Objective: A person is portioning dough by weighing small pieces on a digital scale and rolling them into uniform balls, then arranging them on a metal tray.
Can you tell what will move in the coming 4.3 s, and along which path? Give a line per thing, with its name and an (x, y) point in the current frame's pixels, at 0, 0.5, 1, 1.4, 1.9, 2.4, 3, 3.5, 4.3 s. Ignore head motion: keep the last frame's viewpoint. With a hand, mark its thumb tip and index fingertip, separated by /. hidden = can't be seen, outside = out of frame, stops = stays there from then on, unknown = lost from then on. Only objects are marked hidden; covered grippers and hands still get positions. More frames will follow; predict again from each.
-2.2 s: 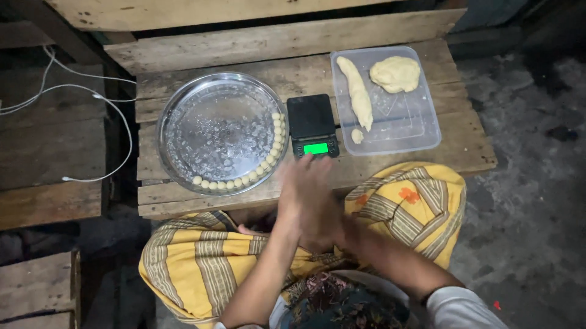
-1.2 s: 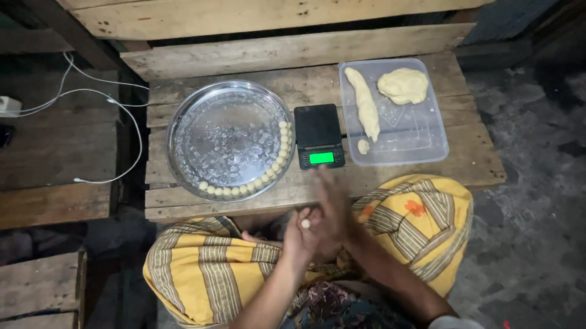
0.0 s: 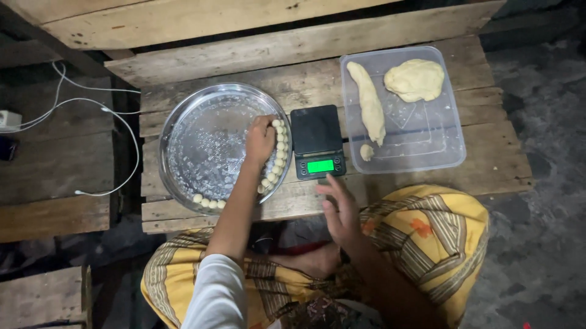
small rough lump of dough: (366, 153) (366, 153) (356, 163) (348, 172) (337, 184) (310, 201) (282, 193) (279, 196) (318, 193)
small pale dough portion: hidden hidden hidden hidden hidden hidden (326, 181) (310, 134) (313, 132)
left hand: (270, 127)/(274, 118) (315, 238)/(315, 237) unknown
right hand: (327, 201)/(328, 174) (358, 171)/(361, 151) (361, 159)/(360, 150) (364, 160)/(360, 152) (336, 192)/(340, 180) (317, 203)/(318, 195) (328, 181)/(329, 175) (308, 138)/(308, 133) (316, 200)/(319, 188)

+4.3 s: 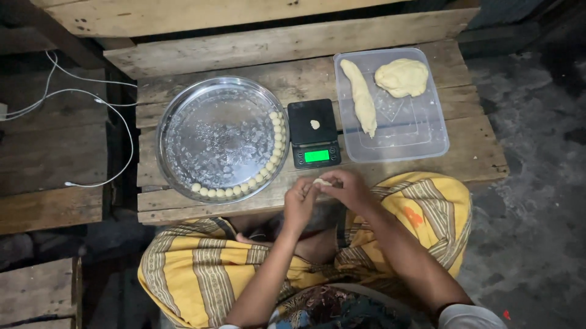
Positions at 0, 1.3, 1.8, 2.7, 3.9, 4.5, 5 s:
small rough lump of dough: (321, 183) (347, 152) (325, 167) (340, 161) (315, 195) (321, 195) (366, 145)
left hand: (319, 186)/(319, 183) (321, 142)/(321, 142) (326, 172)/(324, 166) (313, 133)/(315, 126) (305, 204)/(304, 202) (310, 205)/(314, 197) (312, 210)/(315, 200)
right hand: (320, 189)/(322, 177) (348, 158)/(347, 148) (329, 171)/(327, 168) (342, 158)/(338, 159) (314, 198)/(312, 185) (324, 191)/(323, 186) (371, 146)/(367, 141)

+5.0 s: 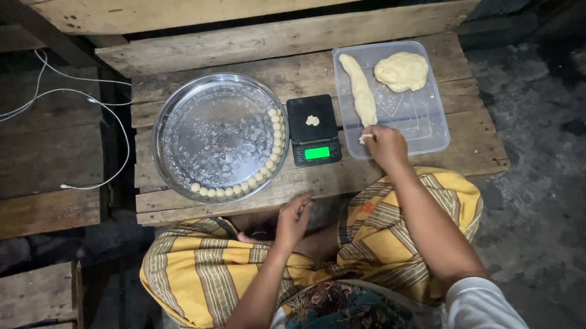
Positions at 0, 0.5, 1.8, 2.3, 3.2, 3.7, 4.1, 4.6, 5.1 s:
small rough lump of dough: (364, 138) (331, 179) (306, 199) (306, 204) (327, 203) (357, 138) stops
left hand: (311, 205)/(315, 194) (315, 200)/(318, 191) (302, 193)/(305, 195) (302, 197)/(305, 204) (321, 200)/(319, 203) (321, 206)/(322, 203) (309, 203)/(312, 199) (308, 202)/(312, 199) (278, 189)/(303, 186)
right hand: (369, 139)/(365, 134) (338, 177)/(335, 171) (324, 187)/(324, 192) (321, 116)/(320, 119) (329, 197)/(327, 197) (358, 144)/(358, 140) (335, 136)/(331, 124) (317, 132)/(310, 123) (304, 164)/(305, 163)

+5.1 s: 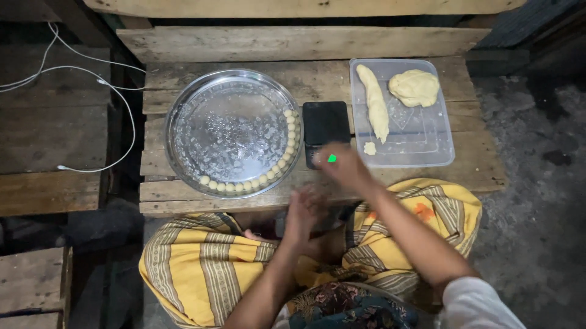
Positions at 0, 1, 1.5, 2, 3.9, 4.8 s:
left hand: (295, 187)/(317, 186) (352, 259)/(359, 217) (329, 282)/(334, 236) (352, 249)/(352, 212) (334, 223)/(340, 206) (324, 183)/(331, 175)
right hand: (319, 165)/(320, 165) (355, 235)/(380, 210) (339, 241)/(353, 205) (354, 266)/(363, 218) (322, 216)/(333, 180) (331, 207)/(330, 159)

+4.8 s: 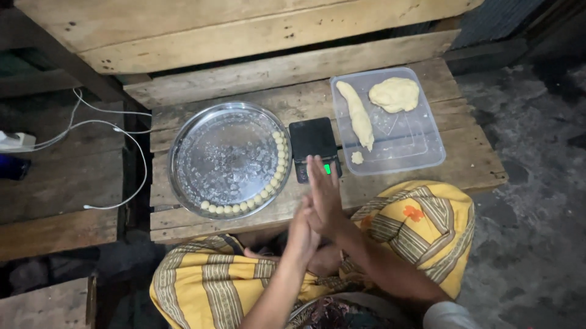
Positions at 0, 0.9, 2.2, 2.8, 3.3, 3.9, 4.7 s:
small pale dough portion: hidden hidden hidden hidden (261, 129) (275, 130) (271, 131)
left hand: (303, 196)/(311, 187) (272, 225)/(267, 213) (260, 228)/(262, 225) (251, 161)/(250, 159) (265, 126)/(263, 128) (277, 143)/(271, 128) (360, 211)/(362, 196)
right hand: (302, 216)/(300, 172) (318, 216)/(325, 178) (299, 228)/(297, 221) (293, 220)/(292, 214) (296, 221)/(292, 216) (303, 218)/(299, 213) (352, 156)/(362, 149)

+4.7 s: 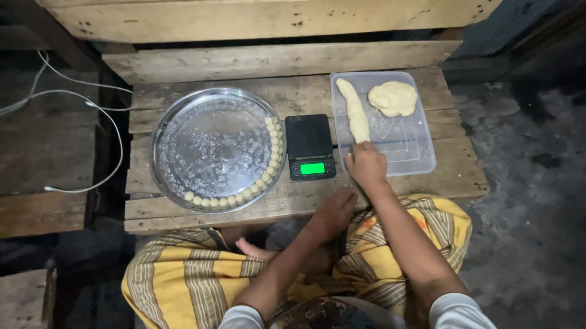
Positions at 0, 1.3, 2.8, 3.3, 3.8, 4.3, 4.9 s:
small rough lump of dough: hidden (312, 207) (334, 186) (331, 187) (317, 192) (295, 216) (292, 219)
left hand: (352, 210)/(356, 196) (312, 212)/(313, 209) (305, 149)/(305, 137) (306, 142)/(297, 143) (306, 214)/(306, 205) (299, 219)/(300, 214) (299, 225)/(295, 216)
right hand: (347, 154)/(357, 147) (315, 207)/(317, 202) (337, 186)/(336, 183) (332, 189)/(334, 184) (322, 191)/(321, 189) (299, 214)/(297, 211) (296, 220)/(295, 218)

